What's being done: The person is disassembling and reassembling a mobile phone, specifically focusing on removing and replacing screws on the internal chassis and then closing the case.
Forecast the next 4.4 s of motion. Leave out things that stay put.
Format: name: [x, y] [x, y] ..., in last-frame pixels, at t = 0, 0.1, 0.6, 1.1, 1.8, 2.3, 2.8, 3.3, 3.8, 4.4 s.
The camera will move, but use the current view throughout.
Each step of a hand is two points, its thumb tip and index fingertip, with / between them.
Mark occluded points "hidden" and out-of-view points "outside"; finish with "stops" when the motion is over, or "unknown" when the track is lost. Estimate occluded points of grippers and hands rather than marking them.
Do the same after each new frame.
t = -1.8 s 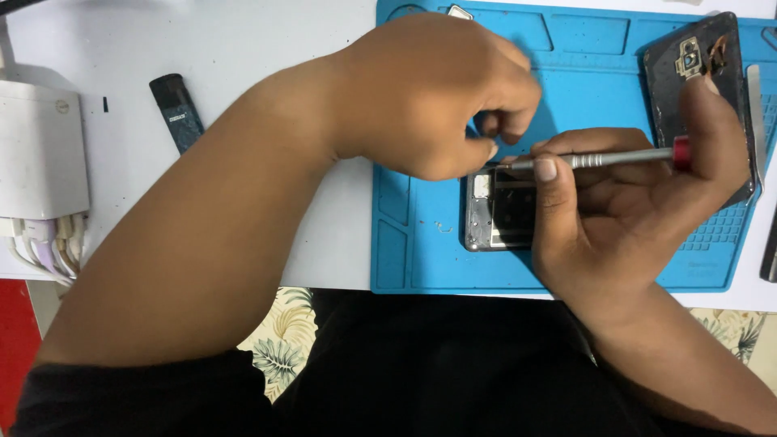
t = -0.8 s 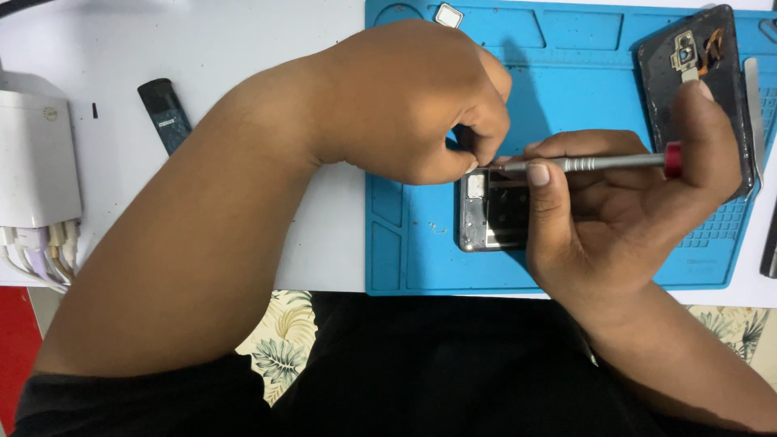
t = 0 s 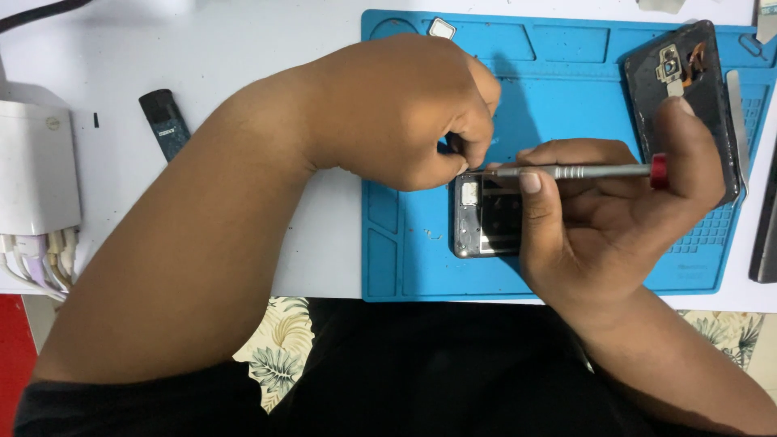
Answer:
silver screwdriver with red cap: [573, 172] [573, 173] [575, 180] [568, 185] [554, 197] [481, 188] [469, 189] [472, 187] [476, 185] [532, 187]
left hand: [453, 155]/[459, 181] [454, 156]/[461, 180] [450, 159]/[454, 182] [450, 159]/[452, 182] [449, 163]/[442, 183] [440, 170]/[451, 182] [445, 168]/[434, 172] [445, 170]/[441, 182] [431, 166]/[426, 172] [435, 167]/[437, 164]
right hand: [535, 167]/[666, 115] [536, 167]/[665, 116] [540, 179]/[667, 132] [533, 184]/[660, 145] [519, 197]/[636, 161] [482, 195]/[499, 158] [474, 192]/[477, 164] [512, 172]/[477, 171] [504, 190]/[490, 151] [493, 197]/[467, 178]

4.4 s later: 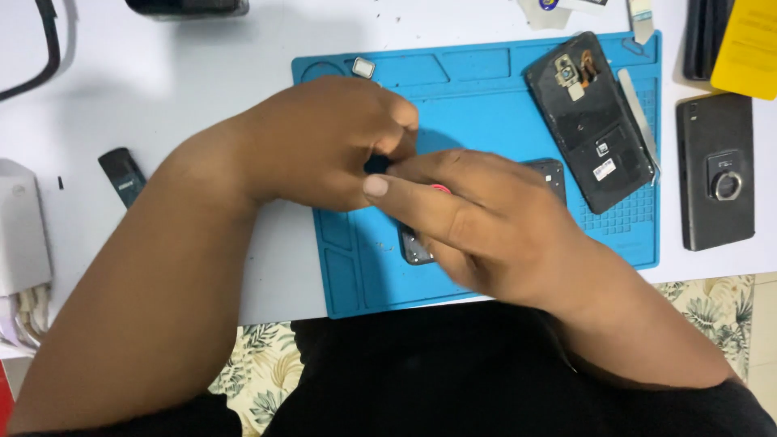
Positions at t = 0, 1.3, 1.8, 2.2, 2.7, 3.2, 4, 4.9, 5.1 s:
silver screwdriver with red cap: [437, 189] [739, 96] [715, 91] [708, 103] [672, 145] [663, 143] [619, 160] [597, 164] [604, 159]
left hand: [373, 185]/[378, 182] [414, 188]/[404, 191] [415, 188]/[409, 186] stops
right hand: [413, 203]/[376, 189] [708, 82]/outside [687, 83]/outside [688, 98]/outside [655, 149]/[767, 104] [631, 150]/[758, 98] [598, 164]/[677, 120] [574, 164]/[614, 142] [572, 166]/[626, 132]

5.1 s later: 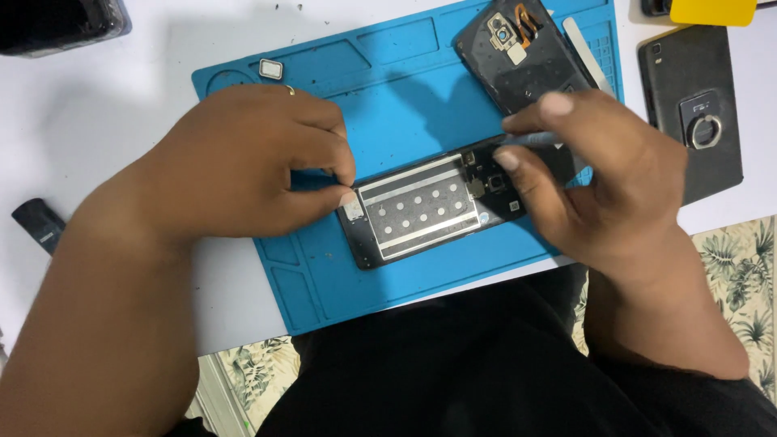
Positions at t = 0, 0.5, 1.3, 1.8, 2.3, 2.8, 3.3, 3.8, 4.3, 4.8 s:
silver screwdriver with red cap: [534, 138] [680, 77] [658, 80] [672, 82] [638, 148] [631, 157] [585, 163] [574, 164] [555, 215] [544, 193]
right hand: [507, 147]/[545, 108] [640, 76]/outside [611, 76]/[770, 19] [639, 80]/[767, 35] [610, 155]/[767, 99] [594, 153]/[746, 94] [550, 166]/[684, 106] [538, 168]/[662, 104] [524, 210]/[566, 188] [529, 209]/[577, 152]

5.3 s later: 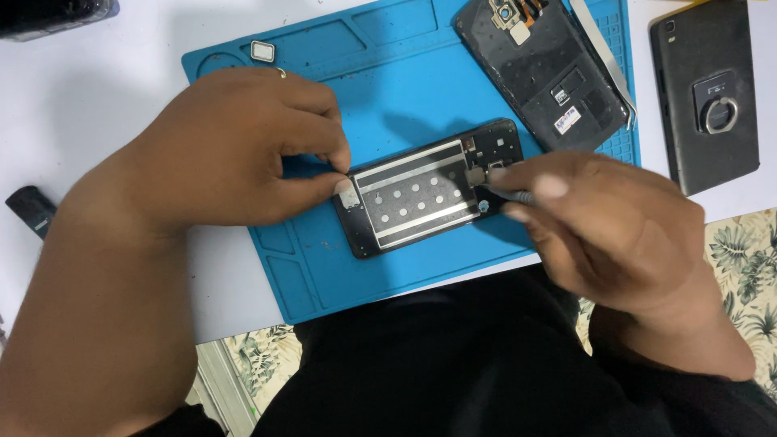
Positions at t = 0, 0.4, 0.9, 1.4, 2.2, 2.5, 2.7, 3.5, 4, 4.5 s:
silver screwdriver with red cap: [516, 195] [517, 193] [517, 193] [580, 178] [598, 190] [572, 168] [561, 118] [455, 96] [436, 112] [757, 71]
open phone chassis: [432, 188] [432, 188] [432, 188] [432, 188] [434, 193] [427, 172] [433, 182] [412, 178] [416, 176] [423, 193]
left hand: [339, 179]/[343, 173] [340, 179]/[342, 176] [340, 179]/[340, 179] [349, 208]/[349, 174] [342, 263]/[380, 158] [343, 270]/[353, 171] [345, 282]/[359, 187] [364, 236]/[360, 181] [377, 232]/[358, 185] [388, 218]/[407, 111]
right hand: [530, 206]/[543, 180] [497, 216]/[538, 178] [494, 207]/[538, 180] [534, 185]/[669, 107] [551, 199]/[551, 182] [527, 179]/[525, 146] [516, 128]/[496, 112] [428, 97]/[419, 53] [426, 123]/[416, 60] outside/[775, 25]

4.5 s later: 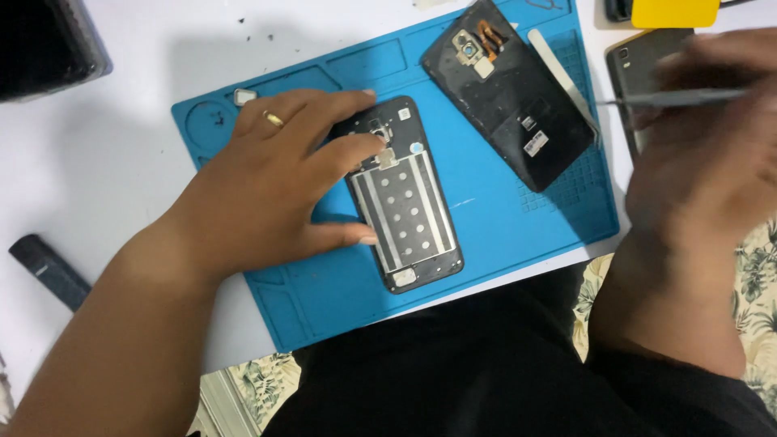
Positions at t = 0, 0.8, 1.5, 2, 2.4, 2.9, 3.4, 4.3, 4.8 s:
silver screwdriver with red cap: [686, 98] [615, 92] [519, 146] [505, 157] [553, 196] [540, 194] [534, 194] [568, 193] [534, 194]
left hand: [367, 244]/[377, 145] [365, 250]/[376, 149] [384, 220]/[406, 208] [385, 189]/[403, 219] [384, 183]/[405, 213] stops
right hand: outside/[700, 55] [582, 89]/[681, 21] [505, 150]/[567, 85] [476, 162]/[530, 111] [496, 195]/[501, 164] [503, 180]/[523, 162] [491, 185]/[522, 158] [516, 200]/[524, 188] [485, 177]/[490, 174]

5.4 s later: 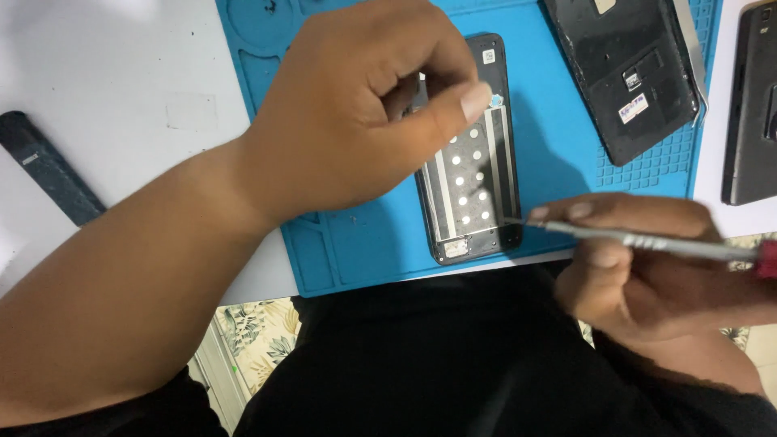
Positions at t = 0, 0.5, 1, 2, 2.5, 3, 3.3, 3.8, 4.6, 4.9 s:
silver screwdriver with red cap: [643, 243] [625, 263] [608, 261] [604, 266] [614, 259] [607, 263] [599, 268] [567, 288] [587, 290] [588, 278]
left hand: [479, 97]/[462, 103] [466, 140]/[450, 130] [457, 143]/[438, 144] [455, 152]/[443, 133] [451, 145]/[439, 140] [454, 149]/[445, 139] [455, 148]/[447, 139] [459, 153]/[443, 142] [459, 146]/[439, 142] [455, 147]/[441, 142]
right hand: [593, 229]/[685, 242] [574, 246]/[614, 232] [569, 250]/[739, 280] [571, 271]/[558, 233] [554, 251]/[553, 225] [559, 251]/[698, 250] [591, 273]/[567, 248] [566, 317]/[562, 286] [585, 333]/[577, 327] [581, 314]/[588, 325]

